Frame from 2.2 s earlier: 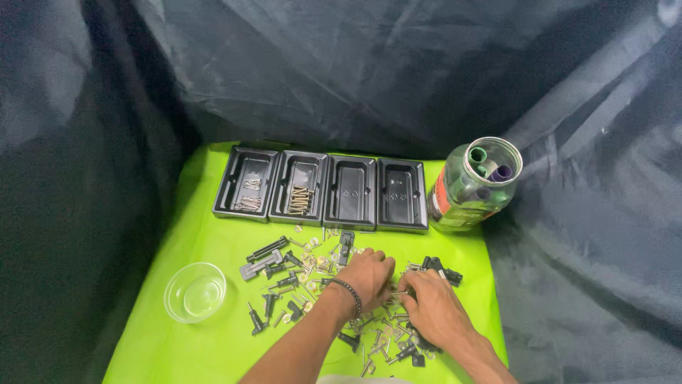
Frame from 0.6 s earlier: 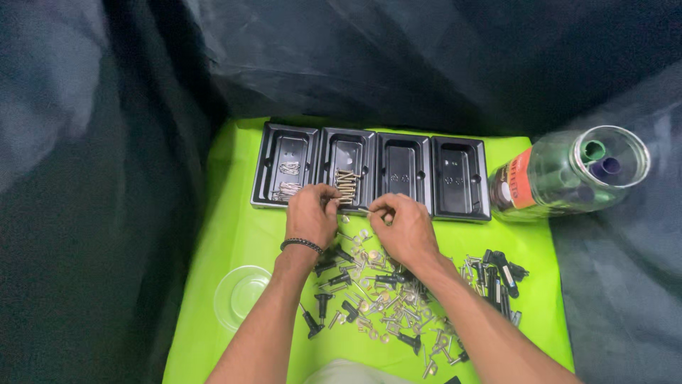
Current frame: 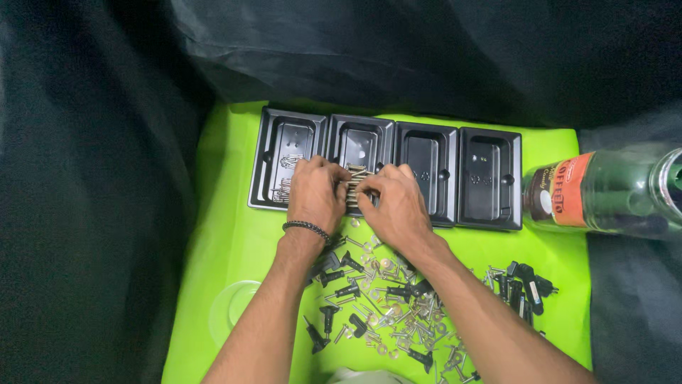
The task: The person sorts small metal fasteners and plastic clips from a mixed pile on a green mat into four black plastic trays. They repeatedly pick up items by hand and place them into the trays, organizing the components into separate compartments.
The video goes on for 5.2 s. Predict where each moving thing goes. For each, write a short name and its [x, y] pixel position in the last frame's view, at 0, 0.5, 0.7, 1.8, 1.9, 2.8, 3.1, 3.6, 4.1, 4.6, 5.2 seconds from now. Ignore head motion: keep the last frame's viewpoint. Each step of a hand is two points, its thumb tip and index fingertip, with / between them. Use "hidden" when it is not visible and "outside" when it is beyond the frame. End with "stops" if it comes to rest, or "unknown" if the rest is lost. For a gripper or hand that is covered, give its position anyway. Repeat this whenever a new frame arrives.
left hand: [342, 186]/[346, 178] [342, 192]/[346, 187] [340, 193]/[350, 187] [408, 313]/[412, 294] [412, 334]/[415, 312] [409, 322]/[414, 311] [404, 319]/[409, 310] [402, 329]/[409, 312] [392, 324]/[397, 308] [402, 321]/[410, 310] [408, 335]/[409, 319]
right hand: [362, 196]/[360, 192] [385, 191]/[382, 186] [393, 194]/[390, 187] [443, 312]/[443, 279] [452, 312]/[444, 283] [436, 345]/[430, 313] [432, 339]/[426, 315] [431, 324]/[428, 314] [425, 330]/[424, 312] [437, 333]/[434, 320] [422, 335]/[425, 320]

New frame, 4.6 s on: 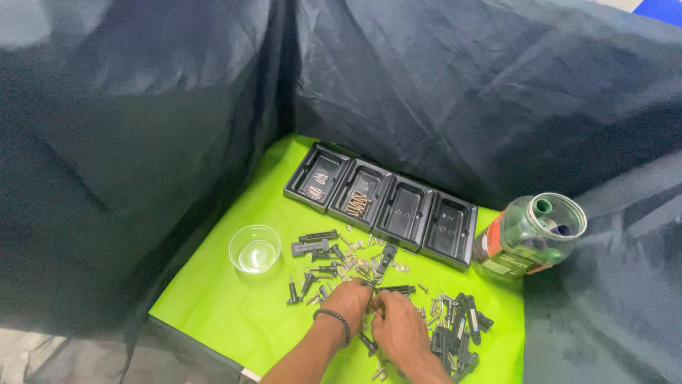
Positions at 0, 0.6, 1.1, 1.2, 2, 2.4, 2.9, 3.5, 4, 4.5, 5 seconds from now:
brass screw: hidden hidden hidden hidden hidden hidden [370, 293] [350, 281] [347, 274] [350, 281] [341, 271]
left hand: [355, 310]/[364, 304] [357, 314]/[361, 304] [372, 293]/[363, 294] [372, 292]/[364, 295] [353, 316]/[359, 307] [356, 316]/[366, 305] [364, 295]/[364, 298] [343, 291]/[351, 282] [346, 285]/[346, 273] [346, 284]/[348, 278] [339, 273]/[332, 271]
right hand: [378, 317]/[379, 307] [367, 314]/[372, 305] [377, 300]/[376, 294] [377, 300]/[377, 295] [385, 315]/[389, 308] [381, 321]/[386, 314] [391, 311]/[391, 306] [392, 317]/[390, 310] [397, 326]/[393, 312] [389, 304]/[387, 297] [359, 252]/[357, 248]

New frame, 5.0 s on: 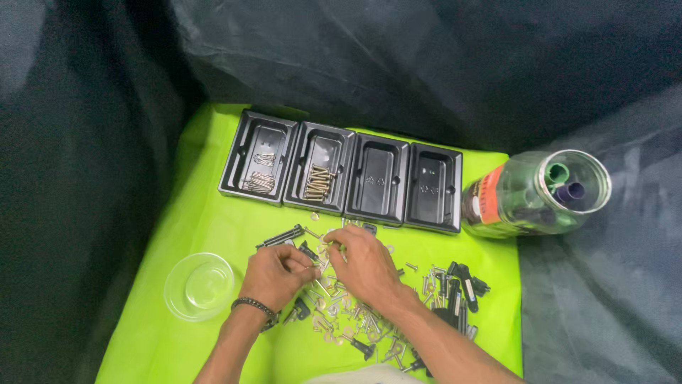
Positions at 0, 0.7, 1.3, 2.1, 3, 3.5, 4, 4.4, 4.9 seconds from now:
flat grey-black plastic bar: [385, 279] [385, 279] [385, 279] [385, 279] [385, 279] [385, 279] [396, 276] [406, 274] [413, 289]
brass screw: [317, 271] [300, 235] [306, 199] [309, 181] [313, 184] hidden hidden hidden hidden
brass screw: [312, 234] [311, 230] [322, 187] [316, 175] [321, 172] hidden hidden hidden hidden
black plastic peg with metal pin: [349, 281] [349, 281] [349, 281] [349, 281] [349, 281] [349, 281] [355, 290] [380, 293] [380, 291]
left hand: [314, 275]/[306, 272] [295, 234]/[297, 228] [302, 197]/[300, 193] [305, 184]/[299, 180] [308, 185]/[304, 183] [304, 209]/[300, 210] [321, 312]/[329, 286] [326, 299]/[332, 295] [353, 332]/[361, 307]
right hand: [333, 250]/[330, 241] [319, 236]/[323, 235] [328, 191]/[330, 187] [325, 180]/[319, 171] [324, 175]/[324, 167] [346, 205]/[342, 201] [368, 309]/[358, 288] [397, 303]/[394, 297] [426, 297]/[425, 290]

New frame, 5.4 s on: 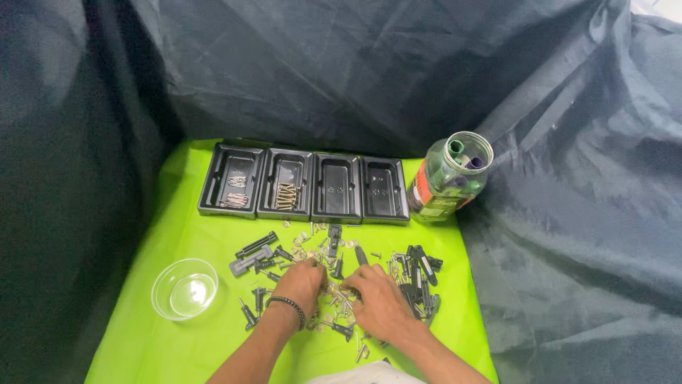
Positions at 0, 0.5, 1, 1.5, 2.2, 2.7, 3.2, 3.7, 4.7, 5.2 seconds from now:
flat grey-black plastic bar: [361, 257] [361, 257] [361, 257] [361, 257] [361, 257] [364, 260] [371, 244] stops
left hand: [318, 293]/[318, 285] [309, 288]/[317, 283] [308, 288]/[316, 274] [336, 301]/[335, 294] [331, 296]/[334, 290] [332, 288]/[339, 282] [355, 288]/[363, 279] [370, 293]/[368, 279] [375, 262]/[380, 255] [382, 265]/[378, 257]
right hand: [360, 303]/[346, 287] [354, 298]/[352, 294] [353, 296]/[349, 294] [380, 291]/[373, 283] [381, 297]/[378, 289] [393, 289]/[379, 273] [386, 292]/[381, 275] [388, 279]/[387, 271] [395, 275]/[396, 271] [388, 277]/[390, 271]

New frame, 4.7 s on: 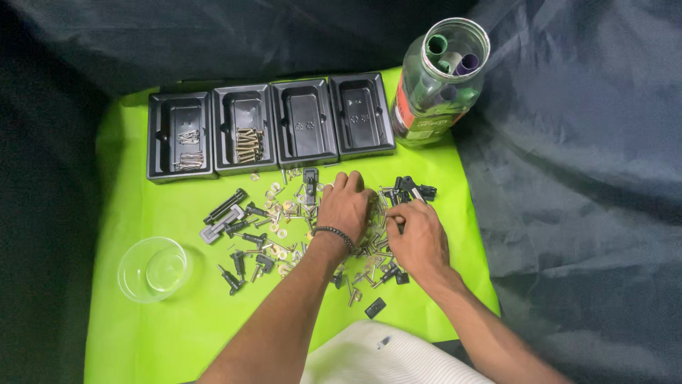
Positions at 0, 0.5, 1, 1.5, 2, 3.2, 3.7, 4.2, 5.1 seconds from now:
brass screw: hidden hidden [334, 191] [263, 163] [232, 144] hidden hidden hidden hidden
brass screw: hidden hidden [361, 204] [286, 181] [244, 138] hidden hidden hidden hidden
left hand: [365, 208]/[371, 200] [375, 208]/[370, 200] [336, 199]/[335, 188] [257, 159]/[250, 155] [231, 146]/[224, 145] [234, 147]/[224, 144] [292, 195]/[289, 185] [368, 266]/[364, 238] [376, 251]/[378, 238]
right hand: [389, 221]/[391, 216] [382, 222]/[384, 215] [362, 210]/[370, 200] [292, 186]/[292, 180] [252, 144]/[250, 139] [274, 156]/[269, 149] [313, 210]/[303, 198] [386, 223]/[384, 214] [417, 206]/[415, 203]

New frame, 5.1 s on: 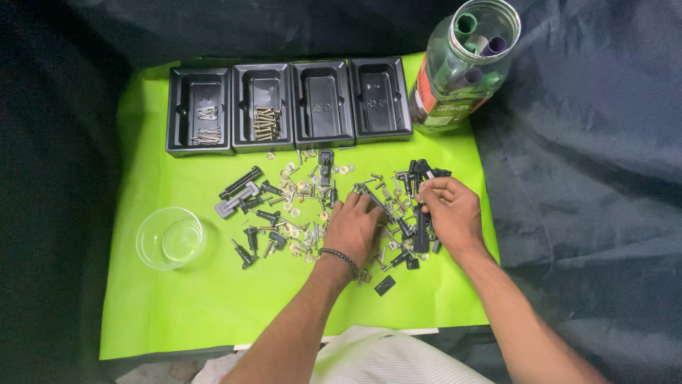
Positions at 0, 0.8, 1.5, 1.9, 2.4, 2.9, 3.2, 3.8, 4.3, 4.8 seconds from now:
brass screw: [420, 203] [381, 202] [274, 140] [261, 126] [254, 127] hidden hidden hidden hidden hidden
left hand: [377, 233]/[380, 220] [352, 209]/[352, 203] [246, 137]/[248, 130] [252, 140]/[255, 132] [249, 135]/[242, 126] [252, 135]/[247, 124] [291, 159]/[287, 145] [358, 209]/[359, 188] [371, 205]/[375, 192] [388, 212]/[397, 202]
right hand: [422, 189]/[420, 186] [382, 210]/[381, 203] [282, 144]/[283, 136] [268, 129]/[269, 121] [259, 129]/[261, 122] [282, 129]/[279, 124] [314, 162]/[312, 156] [391, 204]/[390, 197] [390, 213]/[389, 206] [413, 205]/[415, 197]

